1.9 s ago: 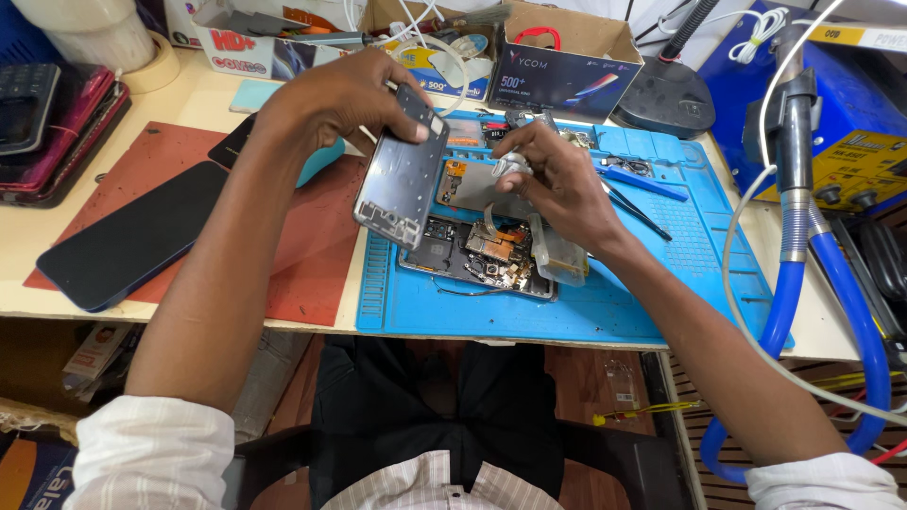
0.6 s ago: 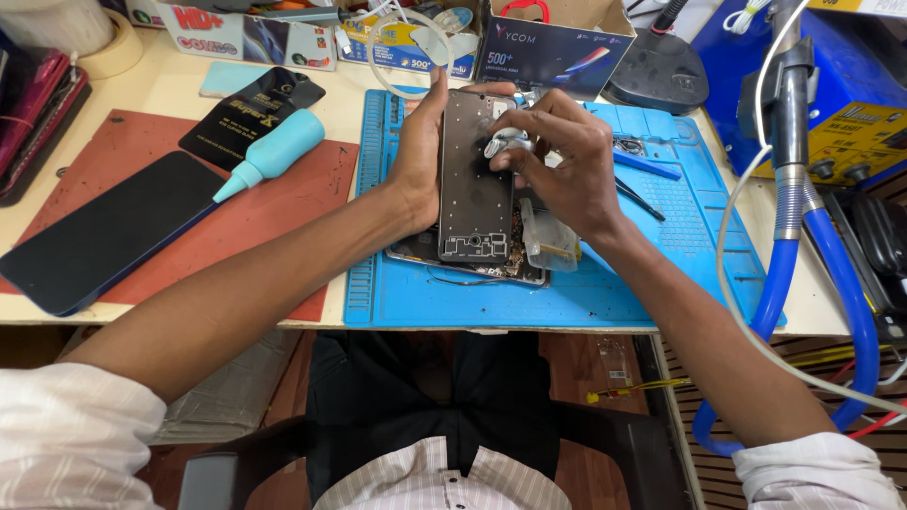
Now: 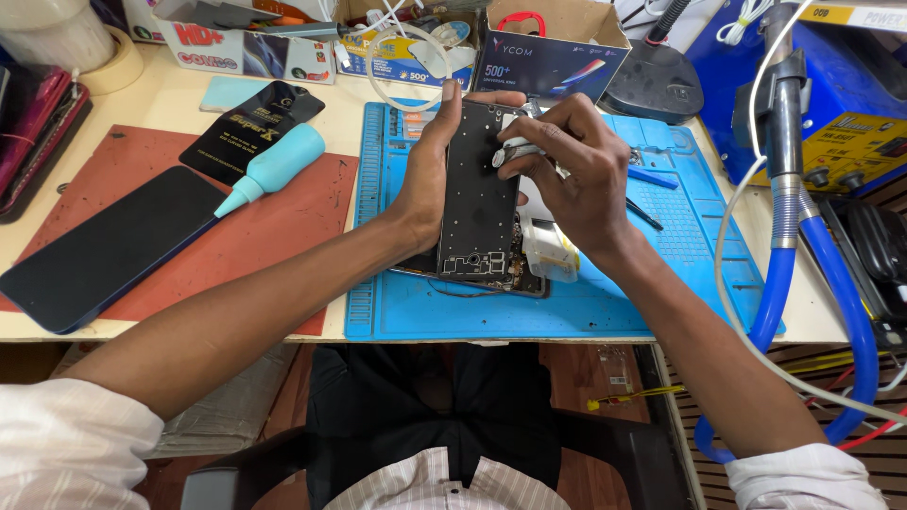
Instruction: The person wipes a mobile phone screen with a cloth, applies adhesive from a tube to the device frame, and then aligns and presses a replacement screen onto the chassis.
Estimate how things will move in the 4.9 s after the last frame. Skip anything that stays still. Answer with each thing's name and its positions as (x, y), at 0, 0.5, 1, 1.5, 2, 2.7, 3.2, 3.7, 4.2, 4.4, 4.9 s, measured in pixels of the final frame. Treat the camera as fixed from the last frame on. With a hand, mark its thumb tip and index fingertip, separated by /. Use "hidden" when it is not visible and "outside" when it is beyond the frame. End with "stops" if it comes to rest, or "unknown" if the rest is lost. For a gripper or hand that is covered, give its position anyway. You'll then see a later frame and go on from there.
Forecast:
black phone frame panel: (479, 191) (481, 190) (486, 190) (487, 189) (484, 189) (502, 179) (499, 171) (536, 191) (551, 164) (555, 164) (565, 162)
crumpled silver adhesive tube: (519, 152) (514, 155) (523, 153) (530, 148) (530, 151) (540, 137) (529, 123) (520, 122) (527, 149) (519, 159) (507, 168)
left hand: (440, 81)/(519, 103) (438, 81)/(519, 106) (450, 92)/(524, 110) (449, 89)/(524, 107) (443, 92)/(523, 108) (465, 82)/(543, 84) (460, 89)/(528, 53) (489, 87)/(530, 115) (481, 93)/(539, 107) (474, 91)/(535, 111) (492, 99)/(550, 110)
right hand: (515, 153)/(506, 127) (512, 164)/(509, 129) (507, 165)/(517, 128) (519, 158)/(521, 124) (515, 163)/(521, 130) (521, 149)/(533, 109) (518, 138)/(528, 100) (532, 127)/(515, 97) (522, 141)/(521, 126) (523, 161)/(521, 135) (515, 170)/(502, 148)

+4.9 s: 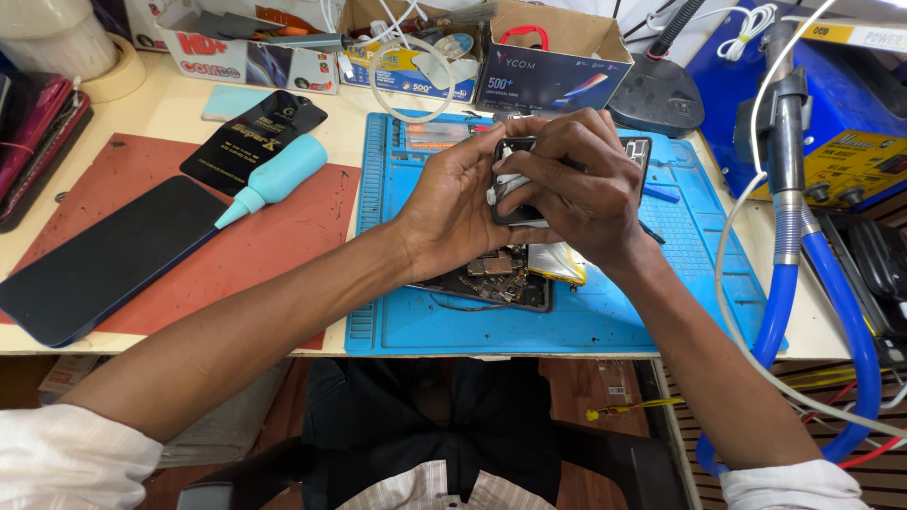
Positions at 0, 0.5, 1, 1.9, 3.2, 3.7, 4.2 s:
left hand: (497, 118)/(555, 129) (485, 114)/(547, 137) (495, 128)/(528, 143) (490, 133)/(537, 136) (491, 132)/(548, 125) stops

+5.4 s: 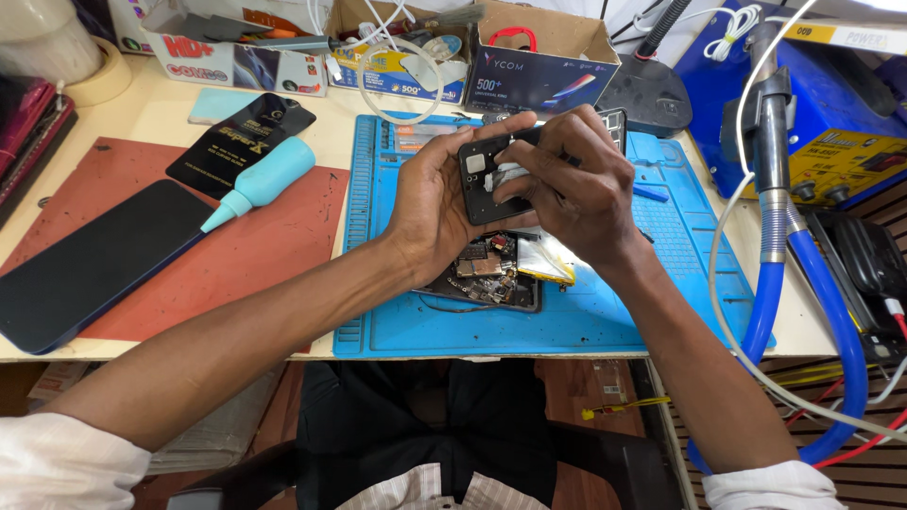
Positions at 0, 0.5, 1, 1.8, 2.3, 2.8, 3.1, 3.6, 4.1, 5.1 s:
black phone frame panel: (541, 166) (538, 165) (534, 163) (530, 162) (525, 161) (522, 159) (521, 158) (516, 157) stops
crumpled silver adhesive tube: (509, 176) (513, 172) (517, 169) (522, 164) (524, 161) (529, 156) (532, 155) (540, 148) (547, 145) (554, 138)
left hand: (464, 126)/(534, 121) (459, 126)/(528, 120) (455, 124)/(525, 119) (448, 126)/(517, 118) (444, 124)/(514, 117) (440, 122)/(509, 117) (437, 120)/(508, 117) (431, 120)/(502, 114) (430, 117)/(501, 112) (425, 113)/(497, 108)
right hand: (509, 181)/(508, 151) (513, 176)/(512, 147) (507, 178)/(514, 144) (509, 177)/(519, 142) (511, 173)/(521, 140) (513, 172)/(525, 135) (516, 170)/(525, 133) (526, 162)/(535, 129) (530, 160)/(540, 124) (542, 156)/(553, 117)

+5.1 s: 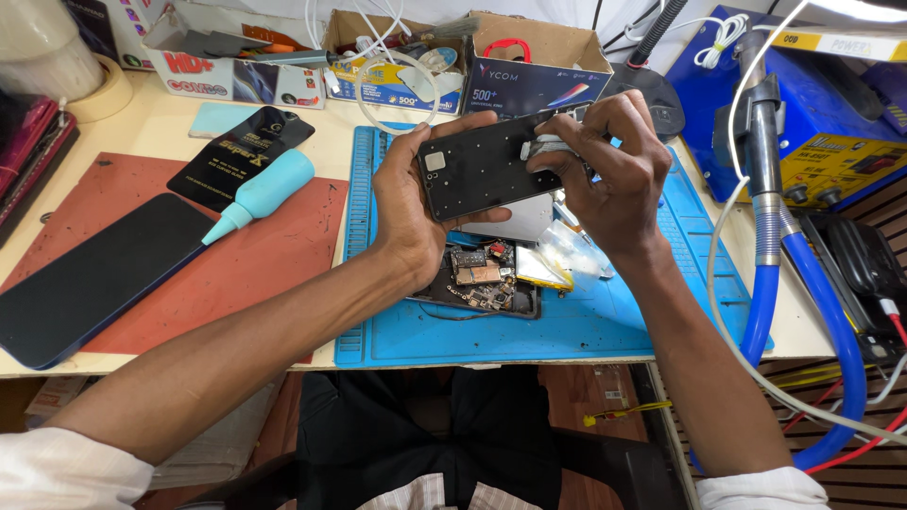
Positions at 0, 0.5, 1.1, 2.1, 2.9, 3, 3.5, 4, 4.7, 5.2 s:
black phone frame panel: (506, 163) (507, 162) (512, 166) (489, 217) (493, 215) (492, 217) (495, 218) (498, 221) (494, 214) (490, 207)
crumpled silver adhesive tube: (547, 146) (555, 139) (570, 127) (538, 177) (546, 163) (548, 163) (541, 160) (539, 162) (538, 162) (543, 156)
left hand: (420, 124)/(490, 118) (417, 124)/(488, 116) (439, 138)/(508, 114) (497, 140)/(553, 125) (493, 141)/(547, 119) (496, 141)/(549, 121) (494, 138)/(547, 117) (489, 138)/(539, 122) (484, 133)/(529, 111) (476, 126)/(522, 102)
right hand: (536, 164)/(545, 125) (542, 154)/(554, 117) (556, 132)/(572, 96) (522, 199)/(531, 159) (533, 181)/(545, 135) (533, 175)/(546, 128) (523, 177)/(537, 128) (523, 178)/(534, 137) stops

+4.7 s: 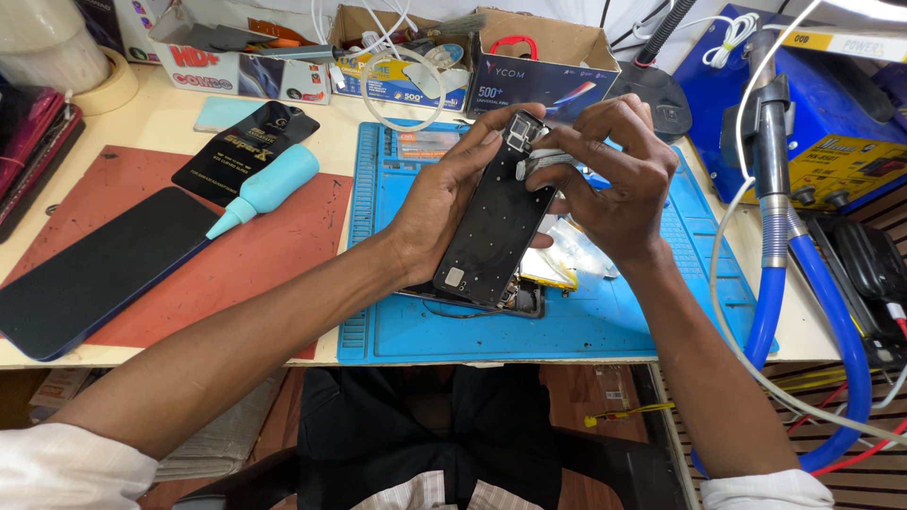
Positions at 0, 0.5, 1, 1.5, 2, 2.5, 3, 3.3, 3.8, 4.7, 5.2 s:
black phone frame panel: (500, 213) (497, 205) (496, 199) (498, 193) (498, 190) (496, 185) (493, 179) (491, 177) (483, 177) (472, 167) (469, 169)
crumpled silver adhesive tube: (546, 160) (550, 154) (552, 154) (558, 150) (560, 148) (558, 149) (550, 153) (545, 155) (535, 163) (512, 178) (508, 186)
left hand: (492, 131)/(537, 109) (484, 123)/(531, 99) (478, 120)/(526, 92) (476, 118)/(521, 86) (474, 119)/(521, 84) (468, 116)/(513, 81) (461, 109)/(508, 72) (457, 108)/(503, 69) (457, 108)/(500, 72) (441, 101)/(478, 57) (438, 98)/(471, 61)
right hand: (531, 179)/(542, 137) (533, 176)/(547, 135) (544, 169)/(553, 130) (545, 173)/(557, 127) (542, 171)/(561, 124) (534, 167)/(559, 119) (523, 177)/(543, 129) (520, 177)/(540, 130) (507, 187)/(528, 135) (487, 203)/(502, 157) (485, 207)/(496, 160)

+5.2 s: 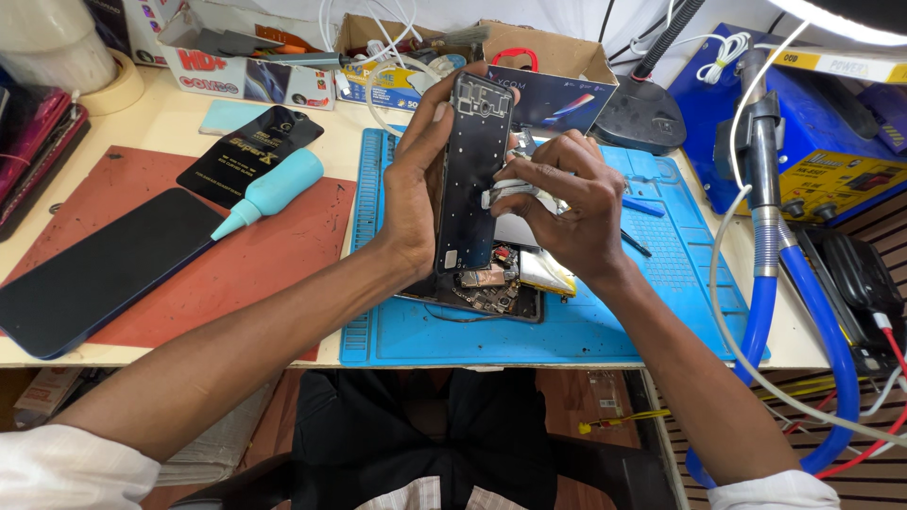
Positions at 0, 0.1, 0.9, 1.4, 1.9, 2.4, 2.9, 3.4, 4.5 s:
black phone frame panel: (473, 173) (473, 172) (477, 173) (473, 171) (471, 168) (466, 162) (455, 153) (452, 150) (429, 129)
crumpled silver adhesive tube: (510, 190) (509, 190) (513, 193) (508, 192) (506, 196) (502, 201) (497, 209) (497, 211) (488, 227)
left hand: (445, 104)/(478, 69) (442, 103)/(474, 69) (443, 102)/(476, 67) (438, 102)/(470, 65) (433, 95)/(466, 59) (422, 90)/(457, 52) (404, 84)/(435, 42) (399, 81)/(427, 40) (373, 62)/(401, 19)
right hand: (488, 210)/(499, 165) (490, 212)/(500, 167) (492, 214)/(503, 170) (486, 215)/(498, 171) (485, 219)/(497, 176) (483, 224)/(492, 183) (479, 232)/(484, 193) (479, 234)/(482, 196) (477, 250)/(472, 213)

